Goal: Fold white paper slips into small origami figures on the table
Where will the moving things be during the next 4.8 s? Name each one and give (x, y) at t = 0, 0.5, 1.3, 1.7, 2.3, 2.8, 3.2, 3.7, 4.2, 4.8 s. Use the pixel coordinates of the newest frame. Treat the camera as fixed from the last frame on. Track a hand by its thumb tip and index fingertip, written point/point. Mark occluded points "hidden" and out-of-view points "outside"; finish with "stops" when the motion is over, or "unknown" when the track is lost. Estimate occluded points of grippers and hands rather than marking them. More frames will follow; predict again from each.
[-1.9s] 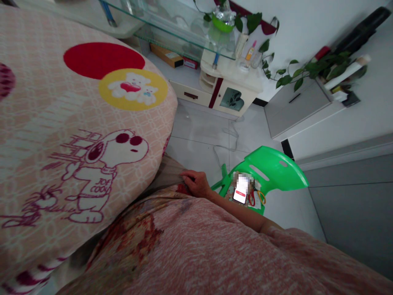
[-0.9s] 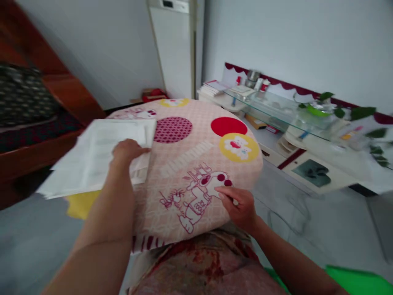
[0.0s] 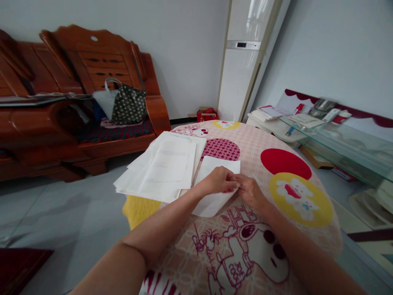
white printed paper slip: (215, 187) (237, 178) (235, 173) (231, 172) stops
left hand: (237, 183)/(233, 187) (208, 190)/(224, 172) (222, 184)/(218, 189) (212, 175)/(212, 167) (208, 176)/(211, 170) stops
right hand: (235, 186)/(226, 186) (248, 179)/(245, 177) (251, 190)/(254, 195) (245, 178)/(246, 167) (244, 179)/(241, 174) stops

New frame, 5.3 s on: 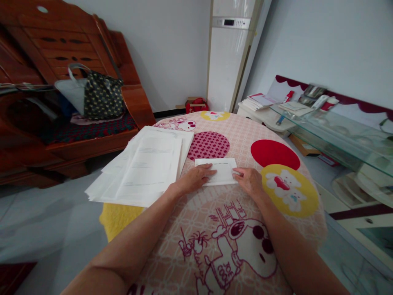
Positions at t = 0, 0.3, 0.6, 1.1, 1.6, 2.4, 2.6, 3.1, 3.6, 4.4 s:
left hand: (205, 178)/(216, 172) (213, 182)/(220, 172) (214, 183)/(220, 172) (213, 183)/(220, 173) (213, 183)/(219, 172) (215, 183)/(219, 171) (216, 184)/(218, 169) (199, 186)/(211, 171) (194, 167)/(200, 157) (196, 163)/(199, 157)
right hand: (234, 175)/(233, 170) (237, 175)/(235, 170) (241, 172)/(238, 170) (225, 181)/(221, 183) (226, 184)/(224, 184) (225, 181)/(224, 182) (225, 182)/(224, 183) (224, 183)/(224, 183) (225, 183)/(225, 183) (242, 161)/(242, 157)

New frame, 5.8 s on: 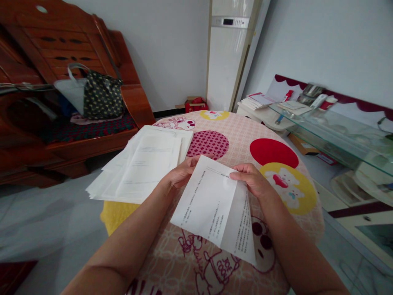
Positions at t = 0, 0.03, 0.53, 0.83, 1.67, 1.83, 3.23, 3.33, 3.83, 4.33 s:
white printed paper slip: (216, 206) (217, 208) (215, 213) (220, 211) (218, 215) (218, 215) (218, 215) (217, 215) (216, 213) (218, 209)
left hand: (206, 170)/(213, 158) (206, 169)/(213, 159) (207, 174)/(214, 161) (205, 179)/(211, 167) (225, 174)/(221, 178) (226, 175)/(221, 178) (228, 171)/(222, 176) (227, 171)/(222, 176) (225, 173)/(218, 177) (221, 169)/(215, 175)

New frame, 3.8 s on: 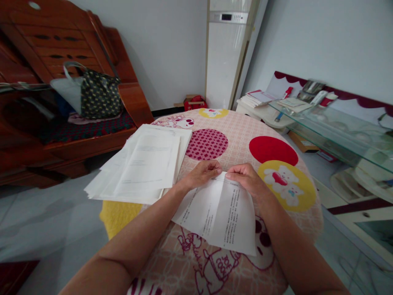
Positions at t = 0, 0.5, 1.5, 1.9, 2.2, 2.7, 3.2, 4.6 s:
white printed paper slip: (216, 211) (217, 207) (226, 177) stops
left hand: (224, 171)/(217, 176) (220, 167)/(214, 173) (219, 178)/(220, 164) (223, 181)/(226, 166) (222, 178)/(220, 162) (221, 176)/(218, 161) stops
right hand: (226, 176)/(228, 182) (230, 178)/(232, 180) (248, 161)/(248, 158) (245, 159)/(242, 152) (248, 157)/(247, 152) (248, 159)/(244, 156) unknown

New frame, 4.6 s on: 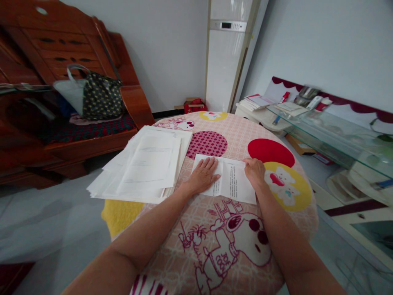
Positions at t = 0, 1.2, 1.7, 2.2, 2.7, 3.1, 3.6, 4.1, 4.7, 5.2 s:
white printed paper slip: (223, 178) (224, 178) (226, 177) (227, 178) (232, 179) (240, 179) (241, 180) (241, 179) (245, 175) (244, 170)
left hand: (218, 175)/(217, 162) (218, 175)/(216, 162) (218, 174)/(217, 162) (218, 174)/(216, 161) (218, 173)/(216, 162) (218, 174)/(216, 162) (218, 173)/(216, 161) (217, 173)/(216, 161) (217, 173)/(216, 161) (215, 195)/(223, 175)
right hand: (249, 163)/(243, 162) (247, 173)/(245, 159) (248, 173)/(246, 162) (251, 181)/(247, 163) (251, 181)/(246, 164) (251, 183)/(245, 166) (253, 183)/(247, 166) (252, 185)/(245, 169) (257, 178)/(251, 168) (255, 170)/(253, 165)

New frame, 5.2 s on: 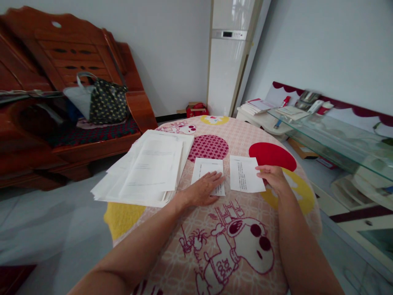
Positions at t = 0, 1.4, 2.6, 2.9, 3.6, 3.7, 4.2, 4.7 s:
white printed paper slip: (246, 174) (245, 174) (237, 175) (225, 173) (223, 181) stops
white printed paper half-slip: (208, 175) (194, 159) (191, 161) stops
left hand: (216, 199)/(224, 179) (192, 170)/(198, 157) (225, 191)/(232, 179) (220, 184)/(217, 188) (214, 183)/(214, 178) (213, 183)/(213, 175) (207, 181)/(206, 168) (207, 181)/(206, 168)
right hand: (257, 174)/(255, 169) (256, 175)/(254, 170) (247, 175)/(244, 171) (247, 179)/(241, 171) (237, 184)/(240, 187) (237, 182)/(239, 186) (235, 179)/(237, 182) (235, 177)/(237, 181)

